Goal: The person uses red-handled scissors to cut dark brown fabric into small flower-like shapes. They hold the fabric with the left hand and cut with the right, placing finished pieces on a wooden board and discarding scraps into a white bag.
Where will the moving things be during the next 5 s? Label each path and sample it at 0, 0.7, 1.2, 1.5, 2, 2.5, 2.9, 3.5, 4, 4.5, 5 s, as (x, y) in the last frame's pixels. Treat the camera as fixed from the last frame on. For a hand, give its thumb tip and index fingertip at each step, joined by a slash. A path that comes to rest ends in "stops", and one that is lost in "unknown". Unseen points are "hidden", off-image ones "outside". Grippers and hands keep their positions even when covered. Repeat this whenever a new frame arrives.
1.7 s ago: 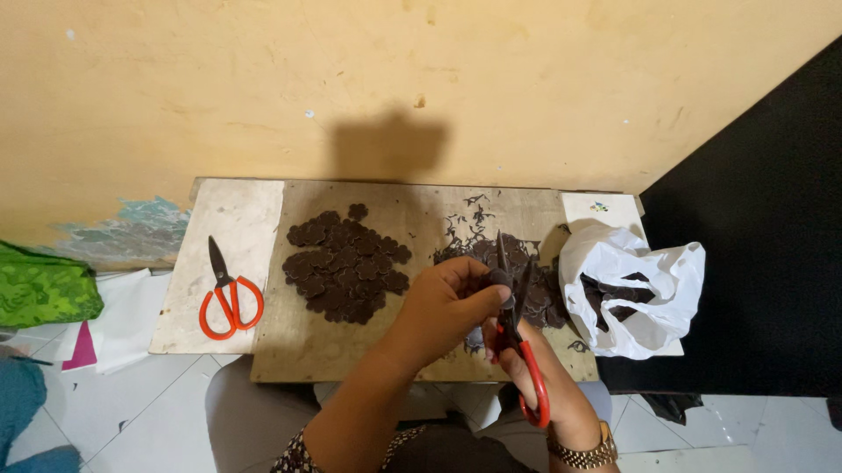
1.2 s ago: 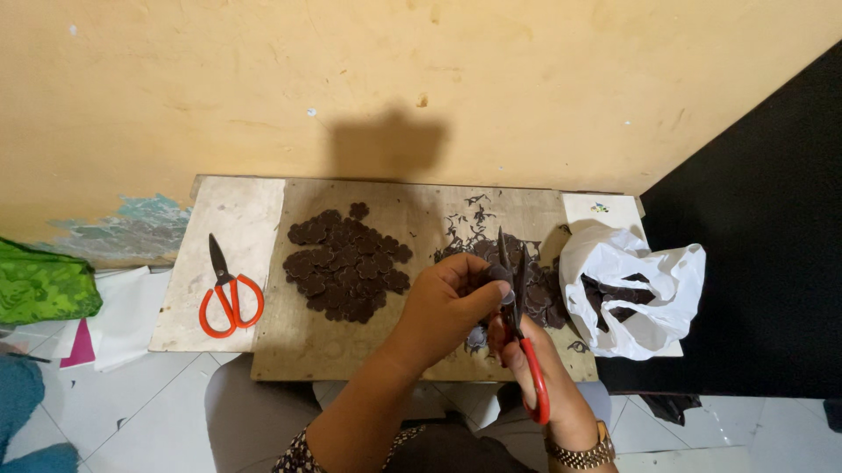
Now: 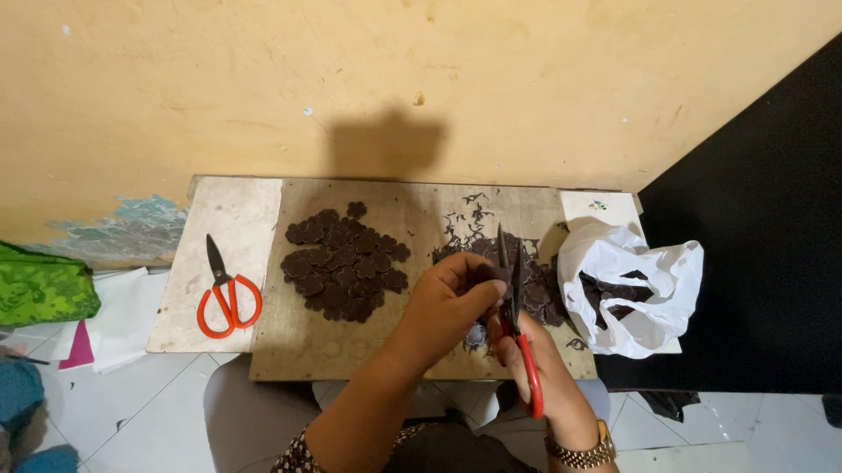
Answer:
left hand: (498, 287)/(499, 278) (497, 286)/(488, 257) (497, 281)/(485, 253) (500, 287)/(485, 261) (501, 294)/(478, 271) (502, 292)/(479, 270) (505, 293)/(495, 277) (495, 290)/(488, 277) (494, 293)/(489, 294) (491, 291)/(491, 287) (497, 284)/(491, 285)
right hand: (504, 340)/(495, 340) (503, 345)/(492, 333) (507, 344)/(498, 343) (508, 350)/(497, 342) (509, 356)/(499, 346) (512, 359)/(497, 343) (526, 358)/(483, 330) (509, 354)/(482, 329) (512, 351)/(480, 330) (508, 349)/(482, 336) (497, 331)/(488, 335)

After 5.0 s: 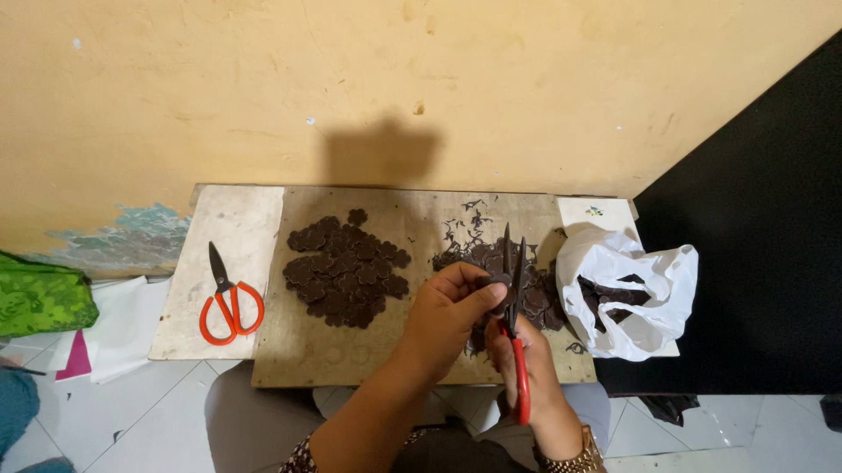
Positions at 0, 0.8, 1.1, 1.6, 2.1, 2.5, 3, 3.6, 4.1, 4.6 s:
dark brown fabric flower piece: (495, 284) (480, 281) (479, 278) (482, 274) (483, 273) (481, 275) (489, 272) stops
left hand: (497, 288)/(491, 289) (488, 286)/(489, 285) (487, 287)/(491, 281) (488, 286)/(485, 288) (491, 283)/(485, 288) (490, 284)/(489, 282) (486, 284)/(479, 272) stops

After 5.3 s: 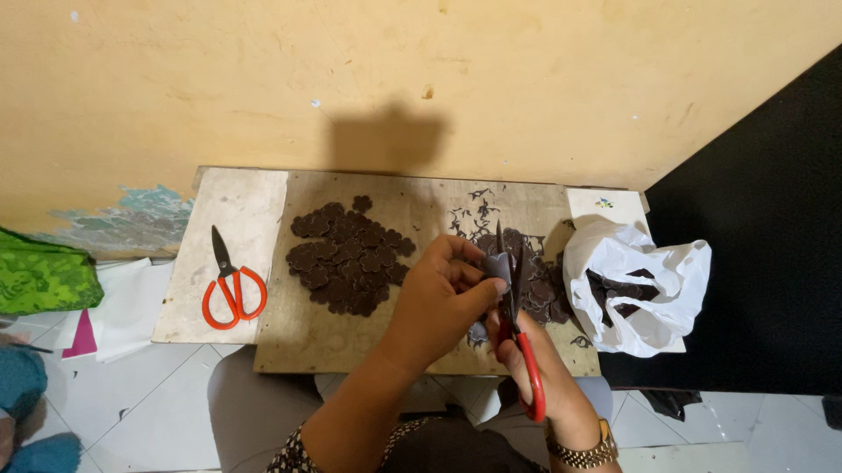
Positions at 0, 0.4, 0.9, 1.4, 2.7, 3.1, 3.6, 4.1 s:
left hand: (500, 284)/(481, 261) (500, 285)/(481, 261) (500, 292)/(480, 266) (500, 290)/(480, 264) (493, 285)/(485, 271) (497, 290)/(485, 280) stops

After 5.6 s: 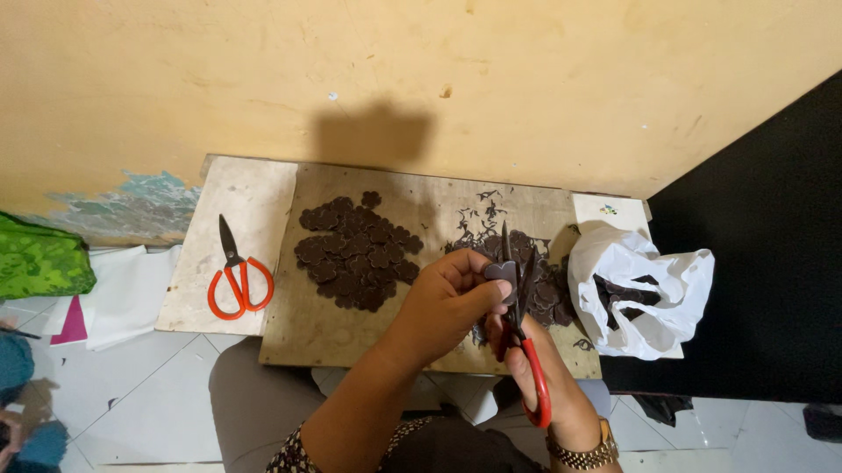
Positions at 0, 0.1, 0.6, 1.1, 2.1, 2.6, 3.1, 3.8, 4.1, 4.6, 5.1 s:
red-handled scissors: (517, 328) (517, 328) (521, 329) (519, 325) (524, 331) (524, 333) (521, 329) (530, 312) (512, 320) stops
left hand: (502, 289)/(494, 287) (503, 287)/(496, 285) (504, 293)/(500, 288) (506, 286)/(499, 284) (512, 296)/(509, 296) (508, 294)/(506, 298) (504, 294)/(504, 290) (495, 280)/(492, 274) (499, 283)/(497, 281) stops
right hand: (514, 352)/(490, 328) (513, 351)/(490, 327) (528, 357)/(482, 323) (522, 342)/(486, 329) (534, 356)/(483, 336) (533, 358)/(488, 345) (523, 349)/(490, 341) (524, 323)/(497, 316) (510, 335)/(484, 333) (514, 338)/(486, 337) (510, 335)/(478, 329)

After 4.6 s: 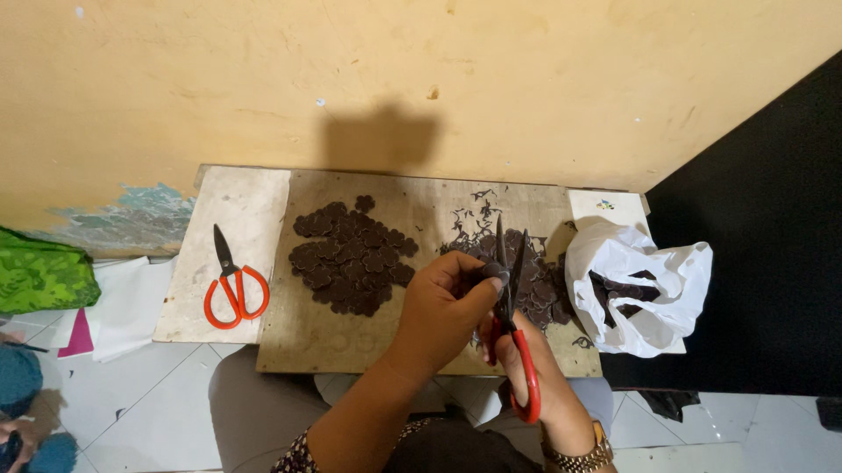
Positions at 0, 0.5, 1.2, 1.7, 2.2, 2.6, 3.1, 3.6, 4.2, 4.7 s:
left hand: (495, 283)/(491, 282) (493, 284)/(489, 283) (490, 279)/(485, 278) (486, 278)/(483, 266) (490, 283)/(478, 261) (491, 280)/(477, 260) (486, 281)/(471, 258) (494, 285)/(493, 289) stops

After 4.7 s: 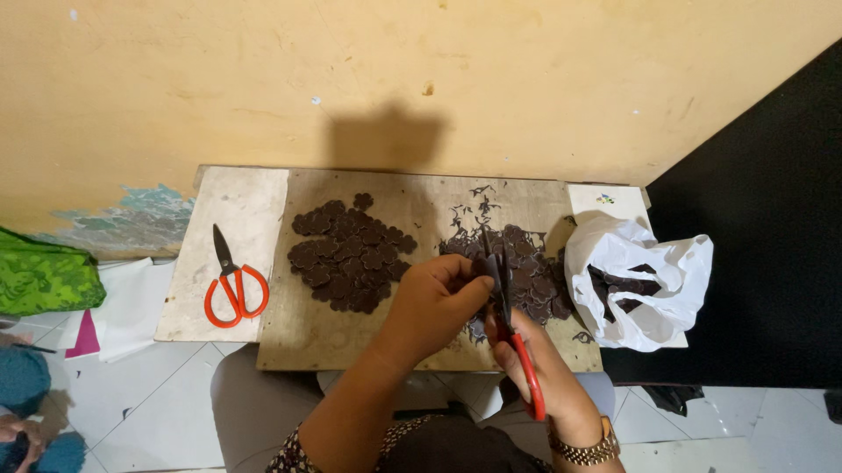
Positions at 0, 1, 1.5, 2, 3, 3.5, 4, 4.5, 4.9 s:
red-handled scissors: (508, 326) (508, 326) (511, 325) (509, 323) (512, 323) (501, 312) (502, 311) (504, 302) (470, 319)
dark brown fabric flower piece: (489, 269) (490, 273) (491, 271) (489, 273) (493, 275) (483, 268) (476, 268) (478, 260) (412, 248)
left hand: (487, 282)/(485, 287) (492, 287)/(489, 293) (489, 279)/(487, 276) (493, 283)/(493, 280) (496, 286)/(491, 290) (489, 277)/(480, 280) (486, 274)/(481, 270) (481, 263)/(483, 264) (410, 247)/(418, 246)
right hand: (495, 343)/(490, 338) (502, 344)/(485, 334) (507, 336)/(478, 325) (513, 339)/(481, 327) (507, 334)/(485, 337) (489, 319)/(477, 326) (490, 315)/(482, 327) (493, 312)/(492, 330) (454, 338)/(461, 341)

